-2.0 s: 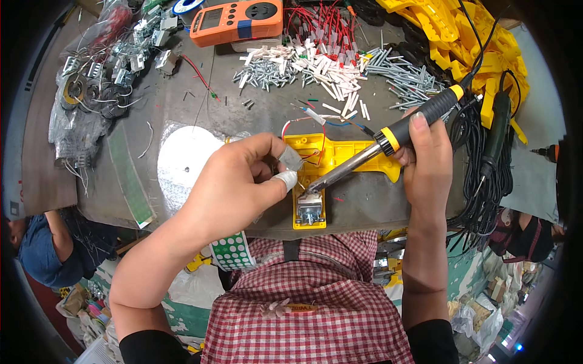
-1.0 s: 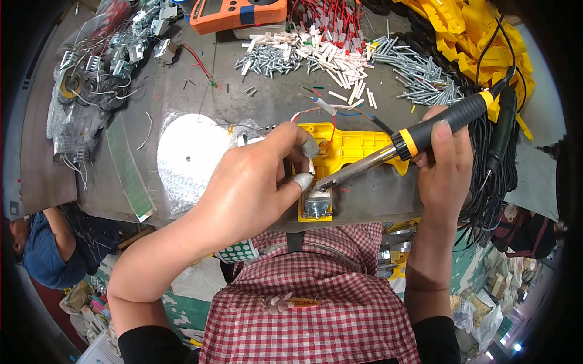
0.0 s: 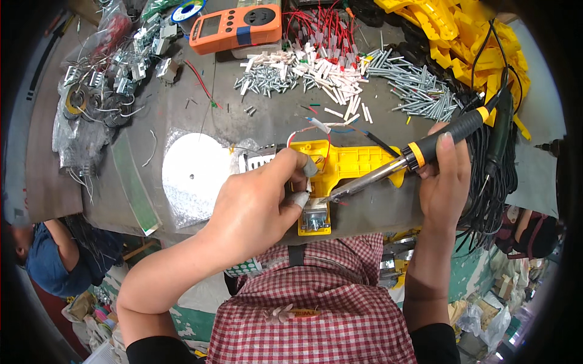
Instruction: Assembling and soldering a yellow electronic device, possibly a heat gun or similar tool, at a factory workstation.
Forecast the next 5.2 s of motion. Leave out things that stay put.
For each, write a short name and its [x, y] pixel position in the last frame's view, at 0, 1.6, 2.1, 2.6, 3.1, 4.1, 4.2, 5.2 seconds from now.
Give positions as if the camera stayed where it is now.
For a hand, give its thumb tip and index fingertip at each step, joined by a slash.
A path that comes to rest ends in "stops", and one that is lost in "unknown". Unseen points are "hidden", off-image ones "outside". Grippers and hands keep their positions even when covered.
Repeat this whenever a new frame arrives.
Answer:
strand of solder wire: [214, 138] [214, 138] [214, 138] [214, 138] [214, 138] [285, 193] stops
left hand: [289, 205]/[298, 166] [291, 202]/[296, 170] [291, 201]/[298, 170] [291, 202]/[297, 171] [287, 205]/[294, 178] [266, 204]/[267, 188] [265, 203]/[266, 187] [270, 203]/[266, 188]

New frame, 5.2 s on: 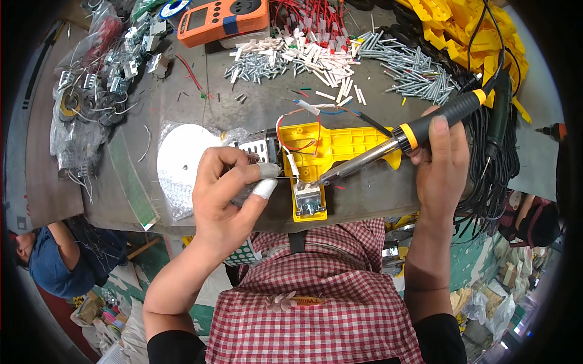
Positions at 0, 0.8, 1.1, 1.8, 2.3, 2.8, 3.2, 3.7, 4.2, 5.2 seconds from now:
black and yellow soldering iron: [409, 136] [407, 135] [404, 136] [406, 134] [408, 135] [456, 39] outside outside stops
strand of solder wire: [282, 177] [169, 176] stops
white insulating sleeve: [309, 107] [309, 107] [309, 107] [309, 107] [309, 107] [310, 114] [311, 120] [312, 128] [297, 119] [308, 119]
left hand: [264, 190]/[259, 174] [285, 144]/[282, 103] [307, 147]/[321, 133] [297, 182]/[306, 161] [297, 181]/[309, 162] [302, 183]/[307, 163] [307, 185]/[318, 164] [305, 188]/[316, 165] [305, 185]/[313, 166] [308, 178]/[314, 163]
right hand: [436, 115]/[425, 113] [427, 117]/[421, 119] [424, 116]/[417, 117] [429, 114]/[422, 116] [432, 116]/[422, 115] [480, 48]/[468, 40] outside [319, 141]/[318, 128] [306, 124]/[308, 118] [314, 131]/[318, 125]

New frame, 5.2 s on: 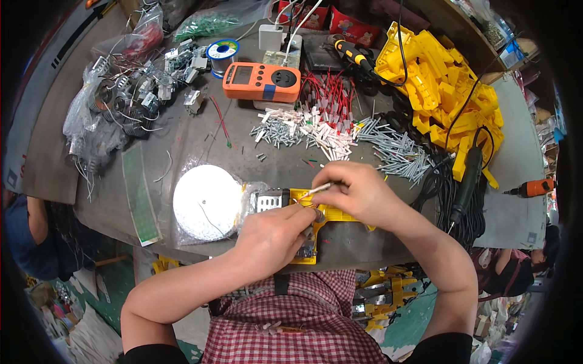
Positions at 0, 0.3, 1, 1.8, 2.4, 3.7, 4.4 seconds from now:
white insulating sleeve: [320, 188] [309, 196] stops
left hand: [304, 231]/[312, 220] [303, 233]/[313, 220] [293, 236]/[306, 221] [287, 235]/[302, 225] [269, 220]/[294, 207] [282, 230]/[295, 223] [276, 229]/[292, 222]
right hand: [317, 196]/[320, 192] [317, 194]/[316, 190] [299, 263]/[310, 232] [295, 262]/[306, 236] stops

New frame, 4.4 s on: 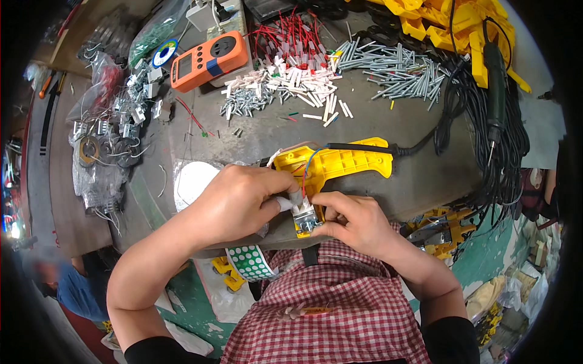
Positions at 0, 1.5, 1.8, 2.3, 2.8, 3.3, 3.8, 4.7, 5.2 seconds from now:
yellow heating tool with round plate: [296, 164] [272, 179] [277, 180] [271, 178] [274, 178] [274, 175] [277, 182] [274, 180] [272, 176]
bundled black power cord: [445, 126] [445, 120] [478, 88] [209, 94] [178, 85] [172, 85] [178, 91] [211, 88] [396, 112]
left hand: [273, 204]/[287, 191] [271, 249]/[274, 234] [277, 244]/[276, 227] [285, 244]/[279, 227] [285, 249]/[275, 247] [282, 241]/[271, 245] [279, 251]/[279, 247] [339, 227]/[356, 200] [336, 224]/[355, 198]
right hand: [314, 233]/[315, 200] [462, 70]/[456, 60] [507, 51]/[507, 46] [251, 33]/[239, 25] [221, 38]/[220, 27] [214, 40]/[214, 27] [221, 44]/[217, 32] [315, 24]/[300, 6] [425, 133]/[420, 104]

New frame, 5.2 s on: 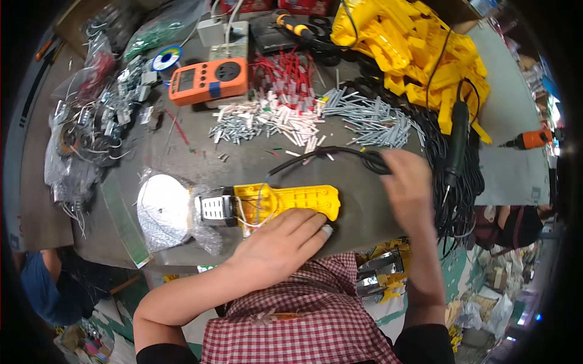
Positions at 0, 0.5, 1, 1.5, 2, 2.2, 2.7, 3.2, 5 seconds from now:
bundled black power cord: [369, 159] [424, 199] [417, 181] [422, 189] [294, 201] [287, 201] [288, 202] [398, 194] [398, 194]
left hand: [307, 251]/[326, 230] [292, 251]/[309, 227] [289, 247]/[309, 214] [290, 245]/[303, 220] [250, 264]/[259, 231] [253, 261]/[260, 232] [253, 261]/[265, 228] [258, 258]/[262, 229] [248, 265]/[252, 237]
right hand: [391, 179]/[391, 155] [366, 203]/[359, 189] [364, 203]/[351, 187] [314, 198]/[312, 185] [316, 191]/[312, 188] [310, 190]/[308, 189] [313, 200]/[309, 195] [286, 263]/[282, 247] [263, 227]/[247, 207]

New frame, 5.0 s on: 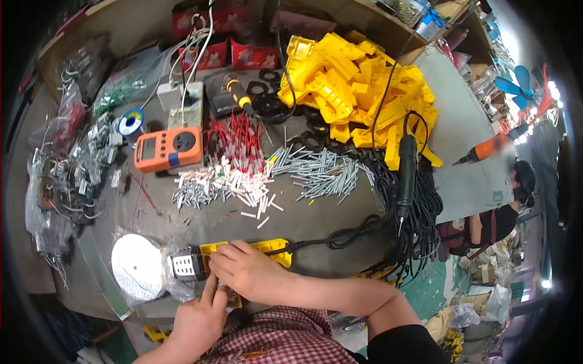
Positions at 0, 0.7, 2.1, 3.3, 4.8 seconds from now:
yellow heating tool with round plate: [211, 256] [213, 260] [224, 254] [220, 273] [229, 266]
yellow plastic housing cover: hidden hidden [325, 179] [234, 274] [246, 264]
left hand: [221, 312]/[221, 288] [215, 308]/[217, 278] [236, 308]/[218, 266] [224, 338]/[216, 315] [192, 221]/[195, 209]
right hand: [229, 279]/[212, 263] [392, 120]/[393, 104] [327, 190]/[325, 166] [259, 275]/[240, 249] [234, 194]/[232, 187]

